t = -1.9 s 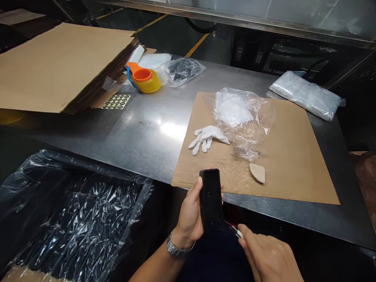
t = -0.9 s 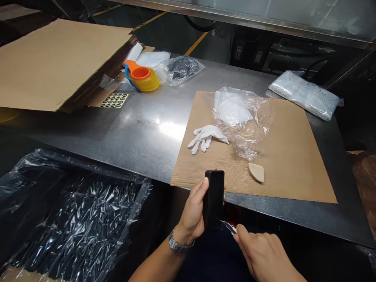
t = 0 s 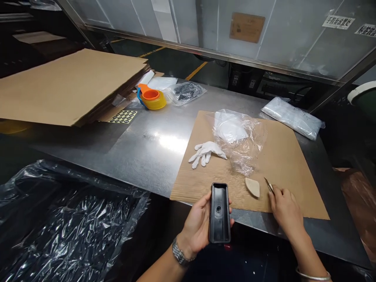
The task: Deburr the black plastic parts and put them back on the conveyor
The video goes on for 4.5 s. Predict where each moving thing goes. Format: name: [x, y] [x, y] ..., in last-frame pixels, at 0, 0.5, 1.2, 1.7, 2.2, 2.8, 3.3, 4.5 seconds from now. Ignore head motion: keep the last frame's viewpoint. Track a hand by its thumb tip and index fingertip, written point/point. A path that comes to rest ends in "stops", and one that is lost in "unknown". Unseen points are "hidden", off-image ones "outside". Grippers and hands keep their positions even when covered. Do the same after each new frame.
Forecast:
black plastic shell: [219, 213] [226, 217] [220, 229] [226, 231] [229, 186] [228, 190] stops
utility knife: [274, 193] [279, 200] stops
small clear plastic bag: hidden hidden hidden hidden hidden [229, 131] [241, 147] [264, 148]
left hand: [214, 191]/[229, 197] [226, 200]/[242, 206] [216, 207]/[225, 213] [228, 215]/[235, 213] [228, 181]/[222, 167] [215, 167]/[212, 161] [235, 147]/[236, 130] [254, 144]/[261, 133]
right hand: [272, 192]/[273, 187] [214, 251]/[212, 242] [228, 244]/[231, 207] [234, 204]/[237, 220] [236, 136]/[236, 136] [229, 132]/[229, 130] [248, 138]/[248, 146] [282, 150]/[275, 157]

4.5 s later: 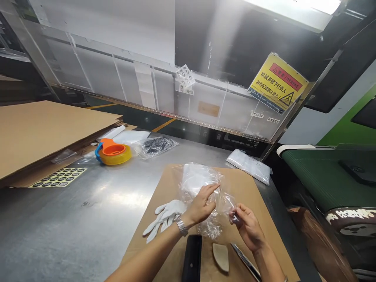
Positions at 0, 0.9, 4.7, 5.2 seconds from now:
black plastic shell: hidden hidden [345, 172] [335, 167]
small clear plastic bag: [224, 205] [211, 250] hidden hidden
left hand: [216, 201]/[221, 189] [212, 244]/[207, 252] unknown
right hand: [237, 208]/[233, 214] [207, 252]/[216, 258] outside [336, 169]/[337, 164]

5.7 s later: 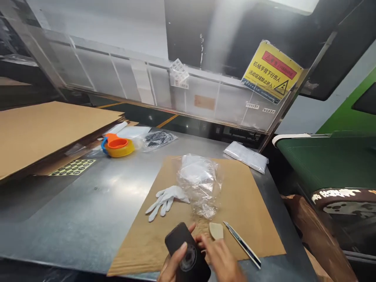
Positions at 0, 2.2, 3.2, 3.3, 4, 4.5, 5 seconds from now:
beige wedge-shaped pad: [216, 230] outside [211, 259] [199, 268] outside [215, 240] [220, 231]
right hand: [206, 261]/[205, 235] outside/[194, 280] [212, 271]/[206, 249] [204, 281]/[194, 257] outside [214, 246]/[211, 230] outside/[176, 281]

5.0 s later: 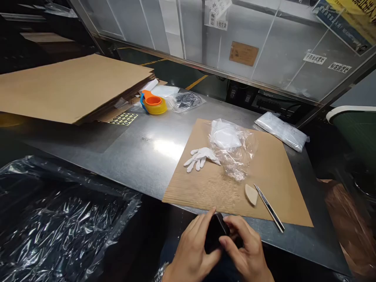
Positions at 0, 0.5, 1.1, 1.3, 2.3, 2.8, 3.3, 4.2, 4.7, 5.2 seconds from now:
black plastic shell: [216, 233] [216, 239] [216, 236] [215, 246] [197, 212] [195, 213] [195, 212] [183, 213] [182, 215] [187, 214]
utility knife: [269, 208] [269, 208] [269, 208] [269, 208] hidden hidden [208, 264] [205, 260] [203, 259] [211, 255]
left hand: [218, 243]/[217, 210] [217, 246]/[218, 210] [219, 249]/[218, 213] [217, 218]/[232, 236] [187, 195]/[206, 198] [185, 195]/[203, 194] [184, 197]/[194, 186] [165, 208]/[173, 188] [165, 209]/[171, 191] [173, 205]/[183, 192]
right hand: [223, 243]/[224, 223] [226, 244]/[223, 235] [229, 231]/[232, 234] [245, 214]/[239, 210] unknown

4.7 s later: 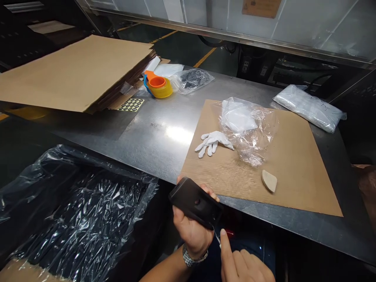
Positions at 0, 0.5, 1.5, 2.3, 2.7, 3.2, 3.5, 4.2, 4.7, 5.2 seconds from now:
black plastic shell: [196, 204] [202, 202] [212, 204] [213, 205] [214, 205] [217, 207] [220, 207] [220, 199] [223, 204] [226, 210]
utility knife: [222, 246] [230, 244] [244, 240] [242, 238] [245, 240] [241, 236] [241, 236] [251, 250] [285, 188] [290, 194]
left hand: [177, 197]/[182, 178] [186, 193]/[196, 178] [200, 184]/[221, 190] [201, 187]/[215, 180] [206, 184]/[223, 195] [209, 184]/[227, 195] [214, 185]/[227, 195] [212, 179]/[229, 188] [216, 184]/[233, 194] [218, 190]/[231, 193]
right hand: [233, 248]/[223, 232] [238, 245]/[226, 226] [246, 243]/[238, 225] [246, 244]/[238, 226] [249, 242]/[241, 228] [246, 238]/[246, 247] [246, 237]/[248, 246] [248, 229]/[240, 248] [281, 187]/[281, 182] [234, 228]/[236, 240]

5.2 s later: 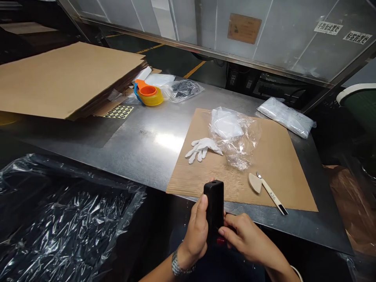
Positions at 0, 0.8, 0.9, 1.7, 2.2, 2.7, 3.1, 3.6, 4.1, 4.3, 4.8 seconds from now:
black plastic shell: [214, 211] [219, 216] [220, 218] [224, 239] [223, 234] [216, 215] [226, 206] [231, 210] stops
left hand: [206, 192]/[219, 195] [217, 195]/[230, 207] [219, 197]/[232, 207] [222, 206]/[239, 235] [219, 205]/[233, 223] [214, 193]/[228, 207] [222, 204]/[225, 186] [222, 231]/[228, 198] [222, 233]/[229, 201] [222, 232]/[229, 200] [225, 230]/[229, 199]
right hand: [222, 228]/[224, 239] [215, 242]/[215, 234] [212, 246]/[216, 237] [236, 196]/[229, 199] [234, 204]/[237, 223] [228, 235]/[226, 200] [228, 205]/[226, 189] [232, 211]/[232, 197] [231, 215]/[235, 198] stops

